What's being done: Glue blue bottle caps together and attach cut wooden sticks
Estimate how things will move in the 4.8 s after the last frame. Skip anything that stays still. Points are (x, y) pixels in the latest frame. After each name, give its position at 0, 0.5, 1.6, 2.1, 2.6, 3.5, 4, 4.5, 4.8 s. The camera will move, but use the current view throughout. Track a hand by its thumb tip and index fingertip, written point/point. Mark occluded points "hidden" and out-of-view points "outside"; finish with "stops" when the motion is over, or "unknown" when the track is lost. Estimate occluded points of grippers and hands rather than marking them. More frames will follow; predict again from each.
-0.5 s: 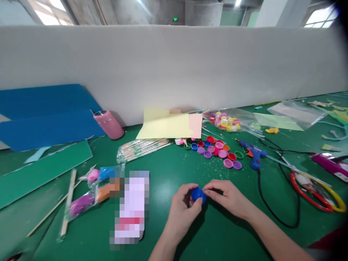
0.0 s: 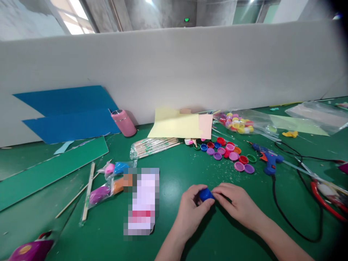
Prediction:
stacked blue bottle caps: (206, 195) (206, 192) (203, 192) (204, 194) (203, 191) (208, 196) (203, 191) (203, 190) (202, 187)
left hand: (214, 201)/(210, 189) (213, 195)/(208, 186) (212, 195)/(206, 186) (210, 196)/(207, 187) (209, 194)/(204, 185) (215, 201)/(212, 190) (210, 194)/(204, 182) (202, 184)/(206, 181) (201, 183)/(203, 180)
right hand: (215, 195)/(211, 199) (215, 190)/(211, 194) (212, 189)/(208, 193) (212, 188)/(210, 194) (209, 185)/(209, 192) (212, 185)/(211, 191) (215, 186)/(209, 183) (208, 192)/(203, 185) (204, 199)/(199, 180)

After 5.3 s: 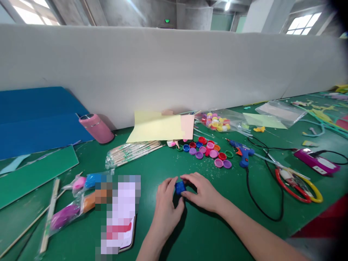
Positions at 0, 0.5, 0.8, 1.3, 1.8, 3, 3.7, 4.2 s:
stacked blue bottle caps: (180, 188) (178, 190) (176, 187) (172, 188) (173, 189) hidden (172, 185) (172, 185)
single blue bottle cap: (186, 148) (186, 148) (186, 148) (186, 148) (186, 148) (179, 188) (180, 192) (180, 193)
right hand: (182, 194)/(179, 180) (200, 181)/(195, 174) (208, 178)/(202, 174) (212, 173)/(207, 167) (209, 158)/(204, 151) (181, 201)/(177, 185) (242, 157)/(248, 151) (243, 155)/(250, 154)

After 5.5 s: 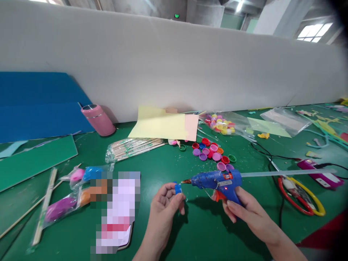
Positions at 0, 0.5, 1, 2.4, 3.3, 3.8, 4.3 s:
blue hot glue gun: (219, 183) (216, 183) (217, 185) (218, 191) (216, 187) (215, 186) (213, 183)
right hand: (228, 201)/(221, 199) (223, 201)/(216, 199) (225, 202)/(216, 201) (224, 208)/(219, 208) (223, 205)/(215, 203) (222, 204)/(214, 202) (220, 200)/(213, 201)

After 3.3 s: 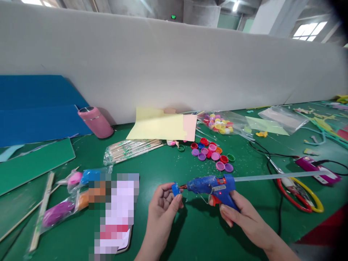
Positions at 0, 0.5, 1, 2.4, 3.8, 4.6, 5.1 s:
blue hot glue gun: (215, 187) (214, 185) (212, 183) (216, 196) (218, 196) (220, 194) (218, 197)
right hand: (222, 204)/(214, 203) (221, 203)/(213, 202) (218, 199)/(212, 200) (222, 215)/(212, 206) (223, 216)/(213, 205) (225, 214)/(217, 210) (223, 216)/(214, 209)

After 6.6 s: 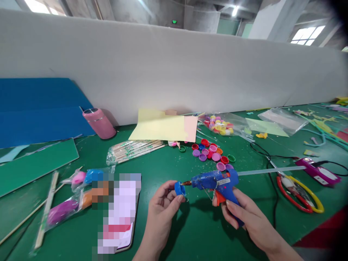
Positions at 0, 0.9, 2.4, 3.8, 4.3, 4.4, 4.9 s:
blue hot glue gun: (218, 183) (210, 185) (208, 186) (216, 200) (217, 198) (221, 192) (219, 191)
left hand: (181, 195)/(177, 183) (180, 196)/(178, 184) (178, 194)/(177, 184) (181, 199)/(184, 189) (182, 192)/(178, 187) stops
right hand: (226, 199)/(217, 201) (215, 202)/(208, 204) (213, 203)/(206, 205) (228, 224)/(214, 198) (225, 220)/(215, 204) (227, 212)/(216, 206) (225, 209)/(217, 209)

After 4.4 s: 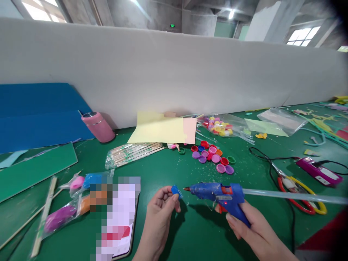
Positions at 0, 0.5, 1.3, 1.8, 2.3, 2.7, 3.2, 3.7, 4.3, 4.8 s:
blue hot glue gun: (221, 195) (218, 194) (219, 195) (219, 198) (214, 205) (208, 211) (216, 193) (209, 195) (214, 190) (211, 190)
left hand: (179, 194)/(177, 191) (180, 196)/(178, 191) (181, 196)/(176, 191) (180, 197)/(172, 190) (178, 197)/(169, 191) (175, 192)/(170, 193) (174, 193)/(174, 196) (174, 192)/(175, 187) (178, 194)/(179, 193) (182, 198)/(182, 200)
right hand: (227, 216)/(217, 209) (225, 213)/(217, 212) (227, 214)/(218, 212) (226, 217)/(218, 214) (220, 226)/(213, 209) (213, 230)/(205, 211) (222, 210)/(213, 212) (215, 211)/(208, 213) (220, 206)/(211, 209) (217, 205)/(211, 210)

